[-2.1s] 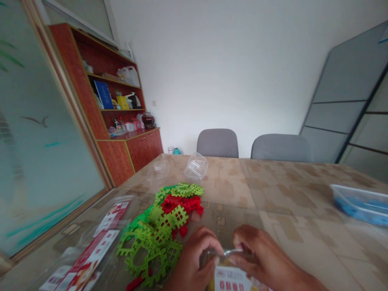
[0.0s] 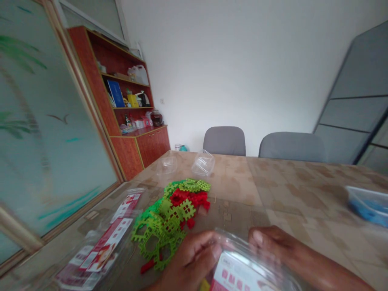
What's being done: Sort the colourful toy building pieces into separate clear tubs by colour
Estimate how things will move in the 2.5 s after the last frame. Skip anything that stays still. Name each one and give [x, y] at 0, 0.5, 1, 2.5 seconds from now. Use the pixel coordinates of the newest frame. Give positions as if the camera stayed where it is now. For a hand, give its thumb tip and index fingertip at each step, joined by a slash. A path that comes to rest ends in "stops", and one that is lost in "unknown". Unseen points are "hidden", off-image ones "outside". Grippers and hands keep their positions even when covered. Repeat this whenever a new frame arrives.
clear lid with pink label: [247, 271] [162, 183] [121, 206] [115, 204]
clear plastic snack tub: [242, 283] [233, 269] [228, 266] [166, 194]
left hand: [220, 246]/[229, 257] [150, 174]/[147, 162] [104, 202]/[107, 199] [143, 179]/[151, 171]
right hand: [255, 235]/[260, 266] [248, 245]/[258, 256] [246, 271]/[260, 280] [218, 209]/[214, 216]

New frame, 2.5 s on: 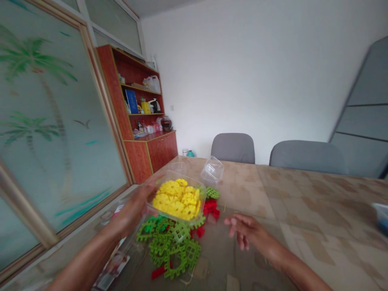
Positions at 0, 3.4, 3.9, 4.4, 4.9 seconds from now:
clear plastic snack tub: [178, 199] [172, 166] stops
rectangular translucent tub: [382, 218] hidden [293, 268] [237, 261] [228, 260]
plain translucent lid: [382, 209] hidden [294, 259] [237, 255] [228, 254]
left hand: [157, 183]/[164, 176] [365, 290]/[344, 229] outside/[279, 250] [233, 283]/[236, 250] [241, 286]/[231, 246]

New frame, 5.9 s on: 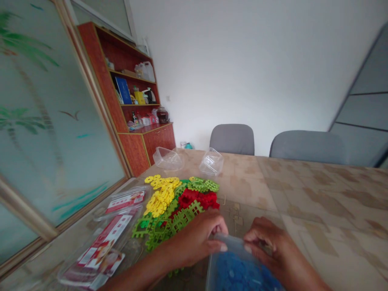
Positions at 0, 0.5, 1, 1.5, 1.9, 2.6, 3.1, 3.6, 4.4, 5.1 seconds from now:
rectangular translucent tub: [241, 271] [238, 270] [236, 273] [233, 277] [235, 280] [232, 270] [249, 273] [248, 269] [238, 268] [237, 263]
plain translucent lid: [241, 264] [239, 265] [238, 270] [235, 273] [239, 273] [237, 265] [252, 267] [254, 257] [275, 252] [99, 240]
left hand: [225, 248]/[226, 242] [227, 252]/[226, 242] [230, 251]/[229, 245] [229, 254]/[223, 254] [230, 233]/[226, 240] [230, 231]/[223, 248] [235, 251]/[223, 251] [234, 229]/[237, 230] [226, 208]/[222, 180] [72, 242]/[75, 233]
right hand: [246, 242]/[251, 254] [247, 247]/[255, 253] [245, 254]/[266, 268] [239, 257]/[263, 269] [242, 246]/[271, 264] [251, 261]/[270, 270] [251, 240]/[267, 254] [257, 228]/[273, 246] [283, 216]/[269, 248] [252, 247]/[254, 263]

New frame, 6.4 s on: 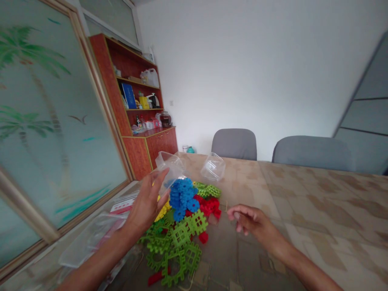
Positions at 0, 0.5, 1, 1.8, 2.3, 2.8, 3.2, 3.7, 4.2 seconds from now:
rectangular translucent tub: [173, 179] [182, 180] [224, 187] [252, 174] [252, 174] [252, 174] [250, 169] [212, 163] [215, 167]
clear ribbed plastic tub: [213, 167] [213, 167] [213, 167] [213, 167] [213, 167] [198, 164] [193, 164] stops
left hand: [168, 188]/[168, 169] [170, 189]/[164, 169] [205, 207]/[200, 191] [162, 247]/[170, 220] [177, 199]/[172, 183] [183, 198]/[180, 186] [186, 197]/[180, 182] [189, 202]/[185, 184] [160, 198]/[162, 188]
right hand: [232, 213]/[227, 217] [233, 218]/[225, 198] [251, 199]/[245, 197] [240, 187]/[234, 185] [226, 174]/[225, 174] [204, 172]/[205, 169] [243, 176]/[247, 172] [207, 174]/[208, 171] [204, 173]/[200, 174]

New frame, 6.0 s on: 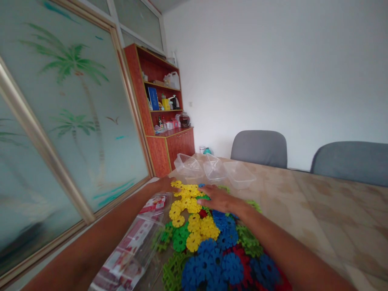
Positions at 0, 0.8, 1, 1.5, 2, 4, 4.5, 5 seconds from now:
pile of colourful toy pieces: [209, 242] [219, 253] [232, 265] [249, 277] [234, 276] [244, 266] [252, 265] [254, 258]
right hand: [198, 202]/[198, 191] [223, 214]/[214, 200] [243, 227]/[234, 210] [313, 265]/[287, 257] [188, 238]/[189, 213] [191, 226]/[199, 228] [213, 266]/[213, 255] [206, 203]/[205, 195]

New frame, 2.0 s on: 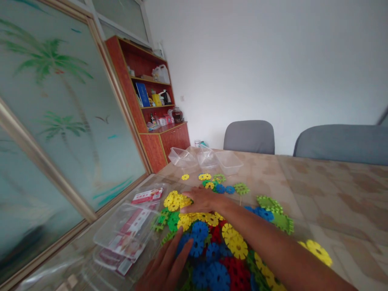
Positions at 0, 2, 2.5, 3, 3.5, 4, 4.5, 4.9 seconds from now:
pile of colourful toy pieces: [221, 242] [227, 232] [233, 231] [239, 228] [258, 237] [274, 250] [275, 242] [267, 240]
right hand: [182, 217]/[183, 198] [184, 207]/[191, 208] [202, 235]/[203, 228] [198, 189]/[198, 183] [235, 212]/[232, 212] [365, 252]/[342, 229] [292, 218]/[276, 202] [250, 188]/[245, 182]

